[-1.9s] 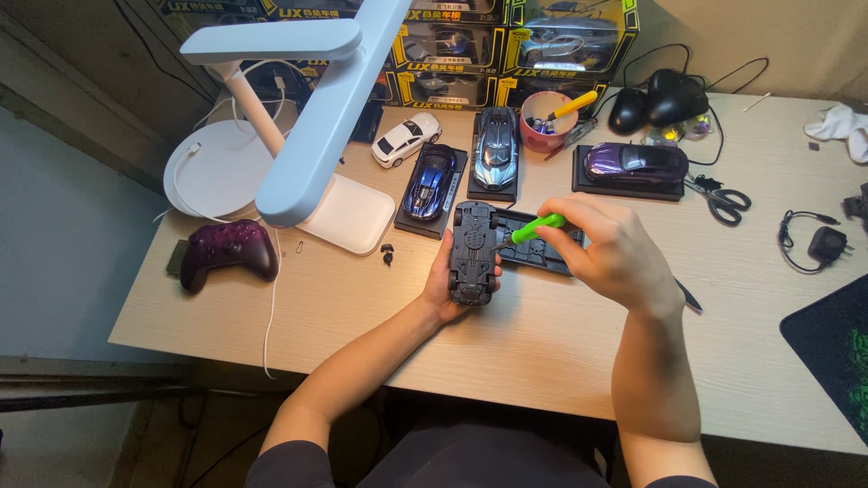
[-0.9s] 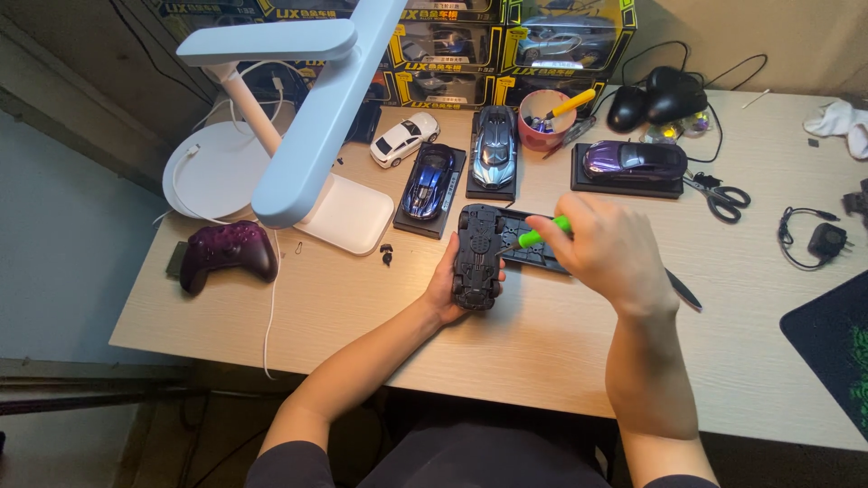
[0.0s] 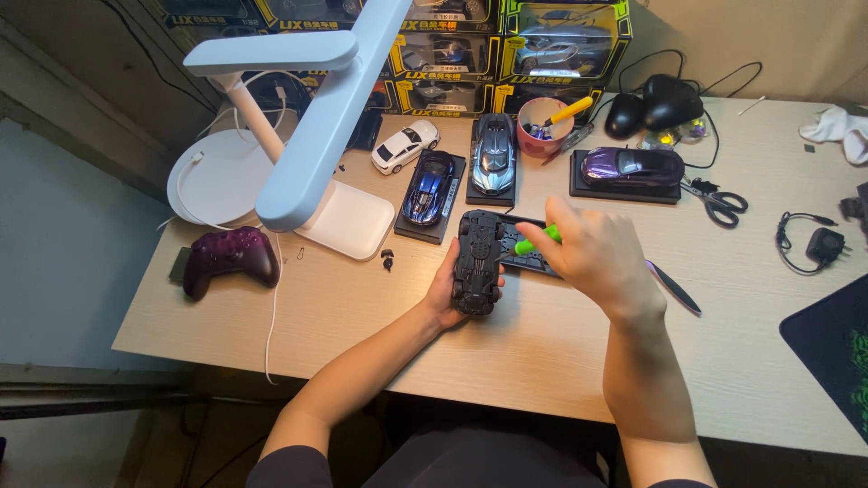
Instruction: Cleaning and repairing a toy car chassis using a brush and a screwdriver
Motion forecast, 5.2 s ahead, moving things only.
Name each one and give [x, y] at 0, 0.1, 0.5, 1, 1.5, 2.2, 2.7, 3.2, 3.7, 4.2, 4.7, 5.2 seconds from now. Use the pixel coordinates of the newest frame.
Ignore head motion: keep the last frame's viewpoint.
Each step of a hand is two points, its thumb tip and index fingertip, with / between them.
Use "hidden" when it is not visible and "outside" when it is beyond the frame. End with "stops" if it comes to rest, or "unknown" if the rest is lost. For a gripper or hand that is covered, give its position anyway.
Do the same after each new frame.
right hand: [524, 226]/[562, 230] [521, 229]/[558, 226] [522, 225]/[545, 218] [520, 229]/[531, 213] [518, 224]/[560, 235] [531, 229]/[554, 218] [529, 226]/[571, 231] [538, 231]/[564, 229] [540, 233]/[555, 223] [538, 236]/[570, 238] [534, 245]/[544, 234] [528, 247]/[565, 239]

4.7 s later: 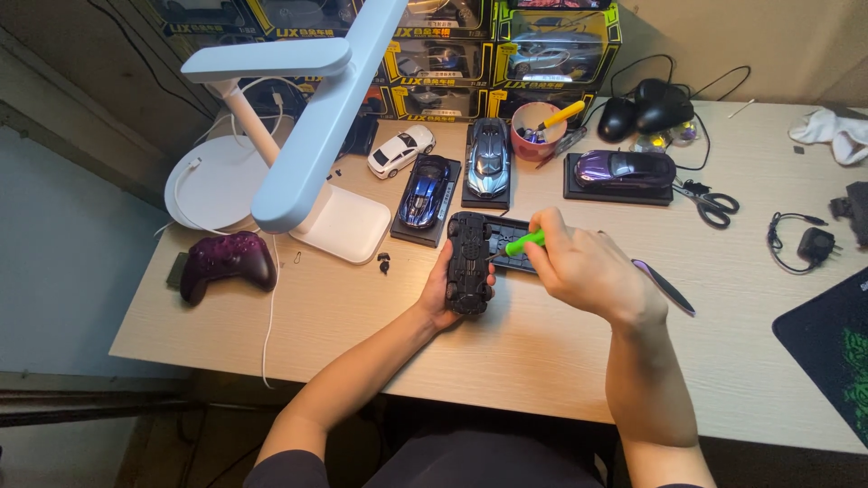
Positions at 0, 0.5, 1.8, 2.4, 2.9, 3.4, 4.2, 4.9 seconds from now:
green-handled screwdriver: [522, 244] [526, 248] [524, 247] [528, 252] [526, 251] [529, 251] [502, 247] [502, 247]
right hand: [529, 246]/[539, 236] [523, 248]/[559, 240] [534, 254]/[543, 240] [534, 250]/[555, 250] [537, 262]/[547, 243] [535, 253]/[546, 247] [509, 249]/[509, 238] [510, 244]/[527, 230]

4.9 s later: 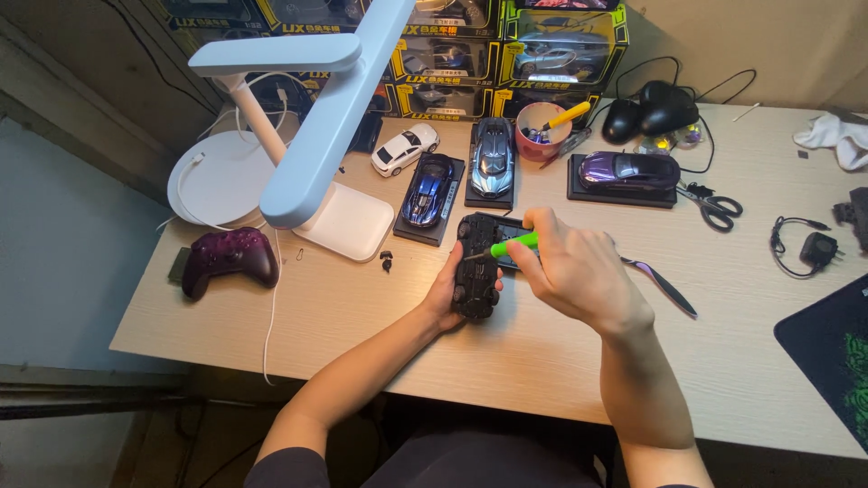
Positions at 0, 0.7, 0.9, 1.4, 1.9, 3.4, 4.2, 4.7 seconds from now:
right hand: [514, 244]/[532, 231] [520, 243]/[541, 232] [505, 249]/[547, 245] [516, 247]/[544, 244] [522, 248]/[537, 230] [512, 246]/[549, 241] [511, 251]/[530, 238] [513, 253]/[542, 241]

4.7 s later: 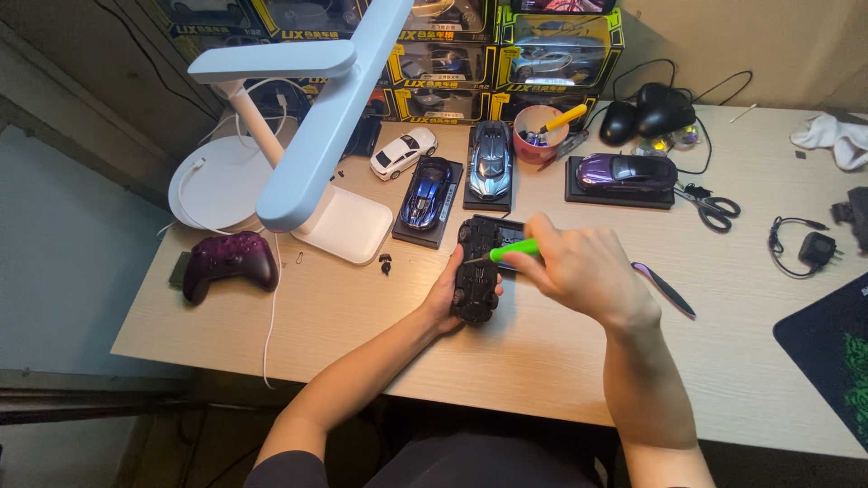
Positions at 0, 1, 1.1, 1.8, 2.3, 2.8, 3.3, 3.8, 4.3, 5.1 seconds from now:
green-handled screwdriver: [506, 251] [502, 252] [502, 252] [506, 252] [508, 253] [507, 254] [501, 260] [505, 254] [509, 254] [644, 211]
left hand: [458, 245]/[499, 261] [459, 248]/[498, 262] [459, 248]/[499, 263] [462, 248]/[500, 263] [461, 248]/[500, 265] [463, 249]/[501, 264] [463, 249]/[501, 266] [465, 249]/[502, 266] [464, 249]/[503, 265] [439, 239]/[484, 250]
right hand: [509, 255]/[538, 243] [509, 265]/[523, 241] [511, 255]/[528, 244] [512, 254]/[531, 243] [508, 257]/[533, 244] [509, 269]/[517, 239] [505, 272]/[513, 258] [512, 264]/[521, 238] [517, 262]/[529, 247] [643, 198]/[660, 197]

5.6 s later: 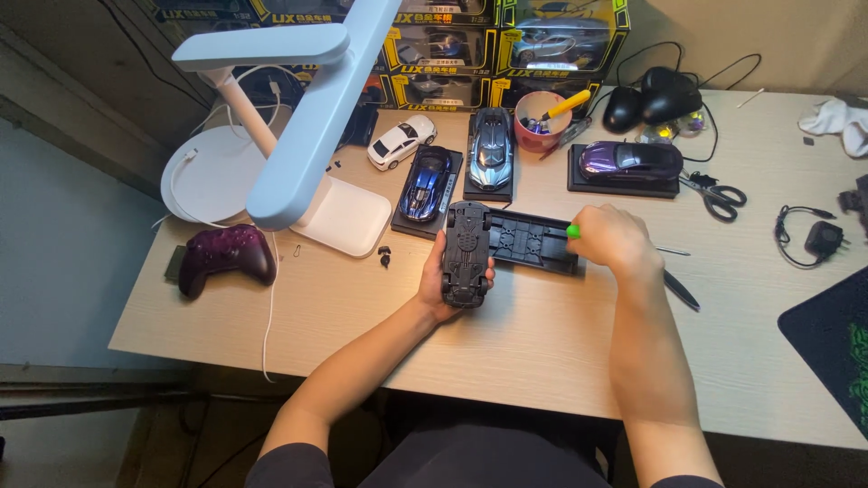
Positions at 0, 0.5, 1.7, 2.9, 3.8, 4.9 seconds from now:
black toy car chassis: [465, 253] [467, 254] [469, 256] [479, 265] stops
green-handled screwdriver: [610, 239] [602, 243] [609, 242] [527, 213] [544, 207] [539, 210]
left hand: [437, 229]/[487, 247] [440, 228]/[491, 249] [441, 229]/[493, 252] [459, 236]/[504, 267] stops
right hand: [577, 239]/[580, 243] [573, 243]/[575, 240] [578, 239]/[585, 243] [499, 213]/[498, 212] [514, 199]/[515, 202] [536, 196]/[543, 208]

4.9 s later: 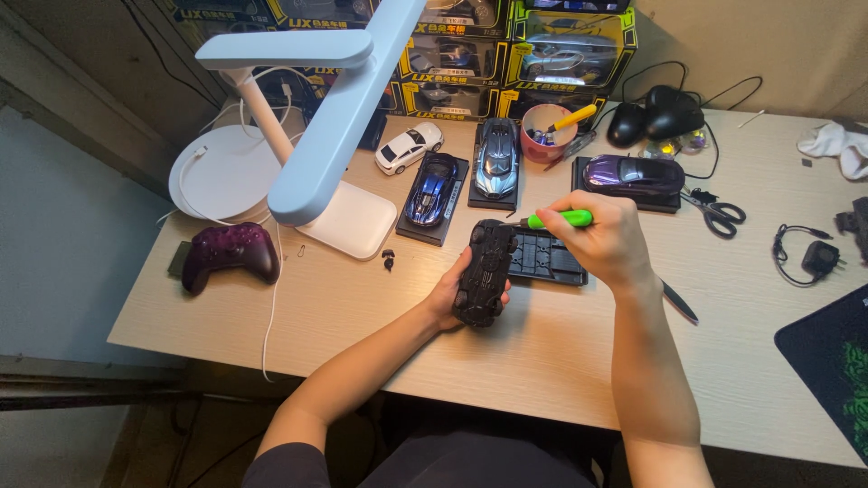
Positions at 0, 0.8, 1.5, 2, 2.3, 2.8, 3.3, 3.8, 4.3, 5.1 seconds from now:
left hand: [467, 246]/[507, 275] [474, 248]/[510, 278] [480, 252]/[510, 280] [478, 248]/[511, 279] [479, 250]/[511, 280] [480, 250]/[511, 280] [485, 257]/[505, 275] stops
right hand: [545, 207]/[552, 218] [559, 224]/[587, 228] [559, 208]/[581, 210] [547, 218]/[567, 202] [551, 215]/[581, 210] [546, 216]/[576, 215] [556, 220]/[572, 208] [556, 218]/[581, 213] [558, 229]/[564, 215] [553, 220]/[572, 216]

